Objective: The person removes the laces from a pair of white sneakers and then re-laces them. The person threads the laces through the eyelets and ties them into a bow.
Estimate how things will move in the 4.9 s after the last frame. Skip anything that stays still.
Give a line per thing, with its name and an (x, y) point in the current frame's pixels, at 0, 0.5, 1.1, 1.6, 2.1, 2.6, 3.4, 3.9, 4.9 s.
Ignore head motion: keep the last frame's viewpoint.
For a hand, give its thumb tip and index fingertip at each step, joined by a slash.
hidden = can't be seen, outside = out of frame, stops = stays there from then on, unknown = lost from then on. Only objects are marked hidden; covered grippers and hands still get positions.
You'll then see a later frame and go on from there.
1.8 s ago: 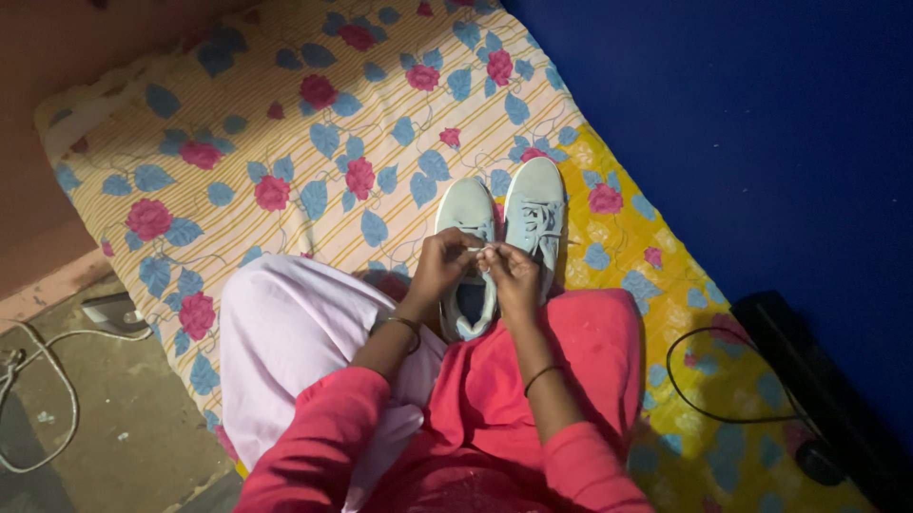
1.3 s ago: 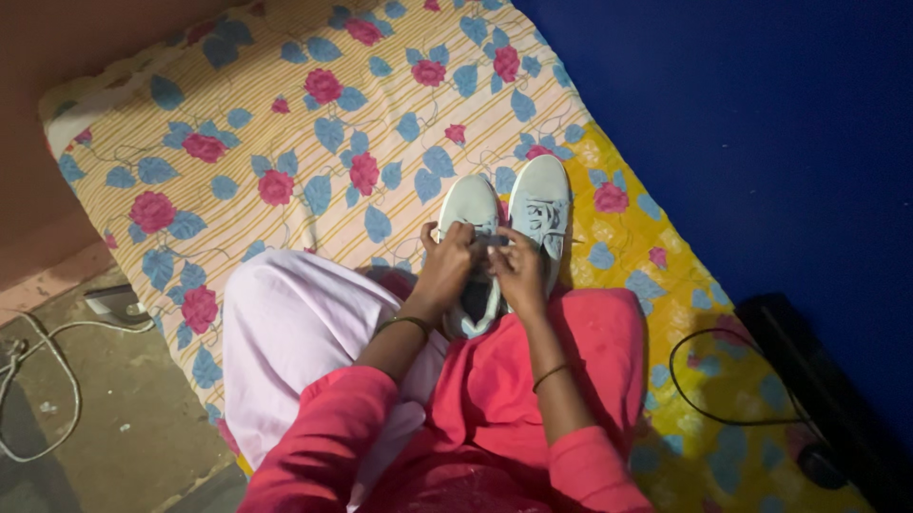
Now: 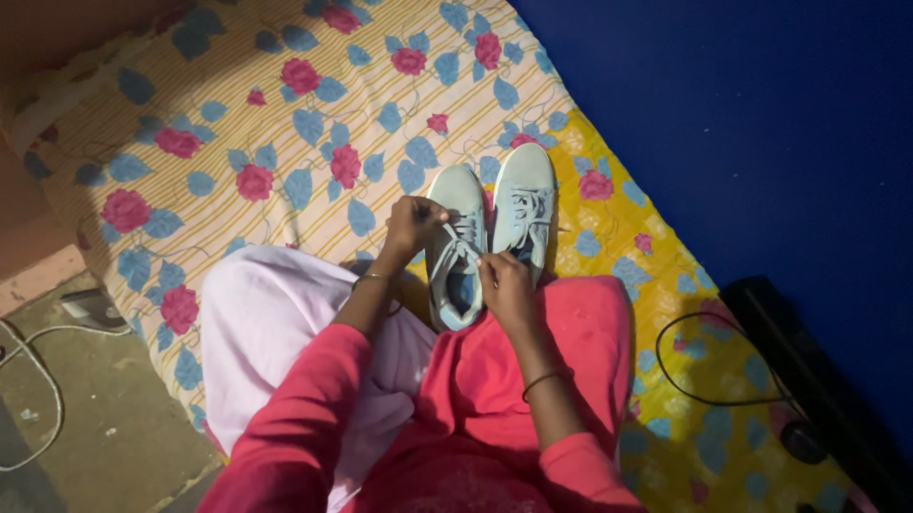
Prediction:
white shoelace: (461, 244) (460, 244) (467, 241) (479, 231) (473, 226) stops
left hand: (445, 215)/(441, 217) (441, 222)/(429, 210) (413, 249)/(407, 236) (406, 255)/(401, 247) (433, 251)/(429, 246) (452, 261)/(446, 250) (470, 239)/(471, 255) (464, 228)/(472, 240) (457, 254)/(445, 254)
right hand: (479, 260)/(481, 261) (485, 267)/(488, 268) (515, 271)/(521, 274) (508, 293)/(512, 283) (502, 286)/(509, 287) (489, 275)/(500, 260) (493, 265)/(498, 254) stops

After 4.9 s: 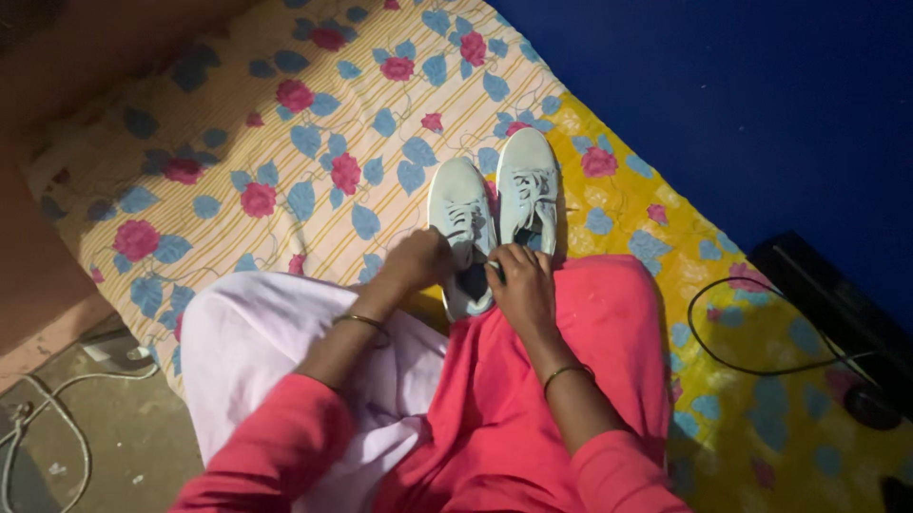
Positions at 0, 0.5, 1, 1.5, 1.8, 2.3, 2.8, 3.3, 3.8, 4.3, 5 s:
white shoelace: (466, 232) (471, 237) (468, 230) (473, 241) (477, 249) (476, 235) (469, 228) (467, 236) (479, 223) (485, 233) (474, 230)
left hand: (452, 265)/(441, 267) (471, 263)/(447, 253) (466, 256)/(452, 252) (492, 285)/(484, 285) (479, 283)/(487, 286) (453, 251)/(451, 235) (462, 255)/(459, 235) (463, 259)/(472, 241) (453, 219)/(449, 216) (409, 203)/(338, 183) (463, 230)/(450, 238)
right hand: (487, 268)/(493, 260) (477, 270)/(476, 245) (477, 274)/(476, 239) (473, 264)/(474, 238) (478, 265)/(476, 243) (472, 265)/(477, 244) (473, 250)/(479, 229) (458, 260)/(473, 254) (537, 227)/(532, 224) (556, 223)/(608, 197) (482, 252)/(493, 248)

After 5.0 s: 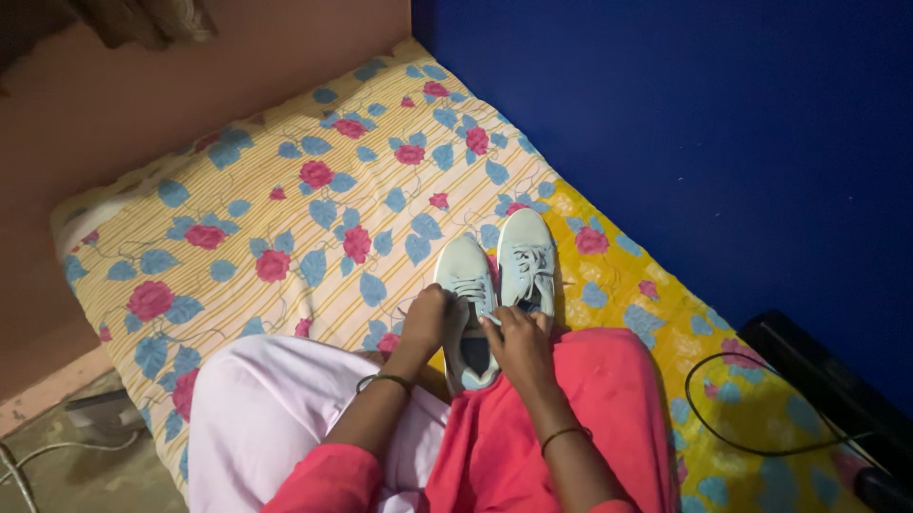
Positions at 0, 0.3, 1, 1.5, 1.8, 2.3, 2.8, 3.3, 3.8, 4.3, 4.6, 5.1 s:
left hand: (465, 301)/(452, 308) (462, 284)/(453, 286) (475, 292)/(477, 287) (480, 304)/(488, 296) (472, 310)/(489, 302) (478, 308)/(486, 302) (473, 303)/(477, 295) (477, 299)/(481, 277) (476, 299)/(477, 296) (476, 306)/(479, 294) (467, 299)/(460, 288) (457, 297)/(464, 274)
right hand: (483, 323)/(493, 319) (493, 312)/(492, 318) (493, 300)/(489, 288) (489, 308)/(488, 291) (486, 311)/(486, 291) (481, 311)/(479, 291) (475, 312)/(482, 289) (478, 310)/(479, 290) (486, 304)/(487, 294) (485, 301)/(487, 293) (469, 312)/(492, 280) (487, 304)/(490, 287)

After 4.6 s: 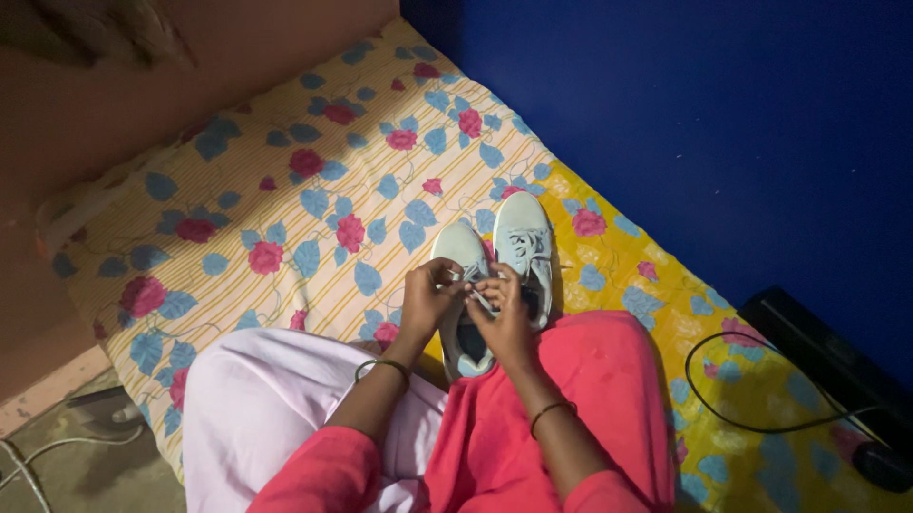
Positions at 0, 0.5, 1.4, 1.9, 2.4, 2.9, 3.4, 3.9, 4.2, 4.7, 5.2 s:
left hand: (467, 285)/(459, 274) (457, 283)/(463, 260) (457, 294)/(449, 291) (448, 288)/(440, 294) (457, 292)/(447, 295) (464, 297)/(452, 292) (460, 278)/(456, 285) (474, 287)/(475, 282) (476, 292)/(478, 285) (474, 295)/(479, 287) (474, 289)/(474, 274)
right hand: (469, 299)/(492, 266) (487, 290)/(489, 273) (487, 296)/(492, 298) (502, 288)/(506, 289) (486, 298)/(488, 294) (480, 299)/(487, 295) (489, 292)/(486, 292) (492, 286)/(487, 274) (490, 289)/(487, 275) (481, 298)/(479, 279) (481, 295)/(484, 282)

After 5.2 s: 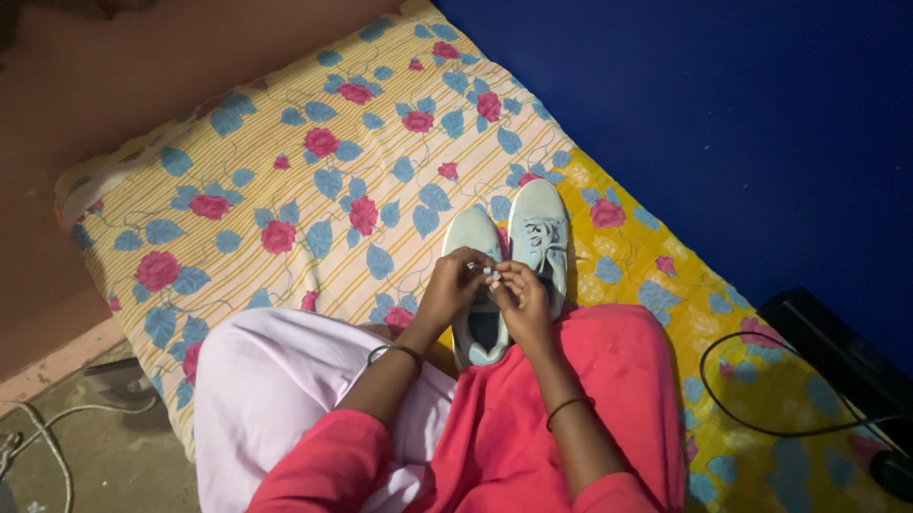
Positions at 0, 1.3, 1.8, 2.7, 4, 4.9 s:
left hand: (488, 277)/(488, 262) (492, 280)/(488, 275) (488, 281)/(491, 267) (481, 276)/(475, 273) (457, 265)/(454, 268) (453, 269)/(456, 266)
right hand: (494, 284)/(498, 270) (501, 274)/(502, 267) (499, 275)/(504, 266) (488, 289)/(501, 285) (507, 285)/(513, 293) (509, 290)/(508, 271)

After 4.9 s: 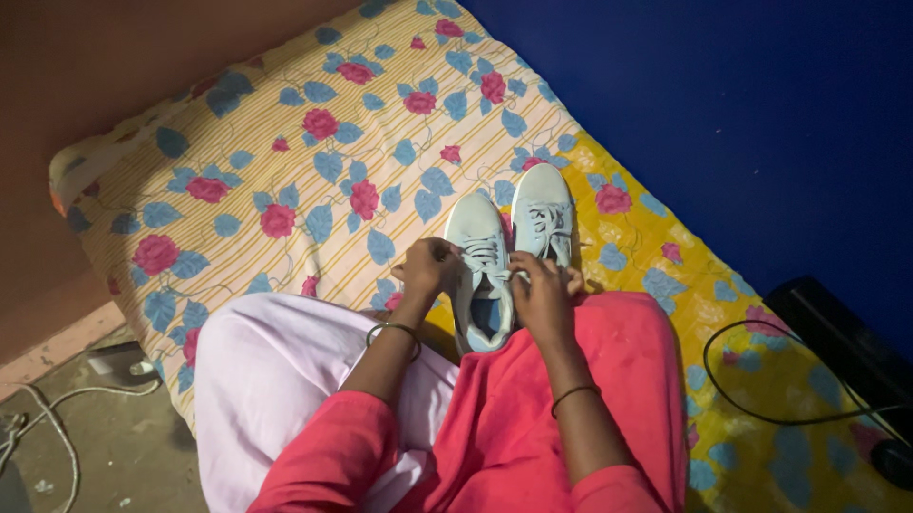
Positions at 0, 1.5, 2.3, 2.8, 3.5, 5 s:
left hand: (454, 255)/(457, 252) (407, 222)/(386, 207) (482, 260)/(467, 260) (486, 255)/(480, 258) (494, 260)/(493, 259) (487, 273)/(499, 258)
right hand: (511, 276)/(510, 257) (533, 259)/(530, 249) (495, 273)/(512, 268) (502, 270)/(495, 266) (507, 264)/(503, 251) (502, 265)/(507, 253)

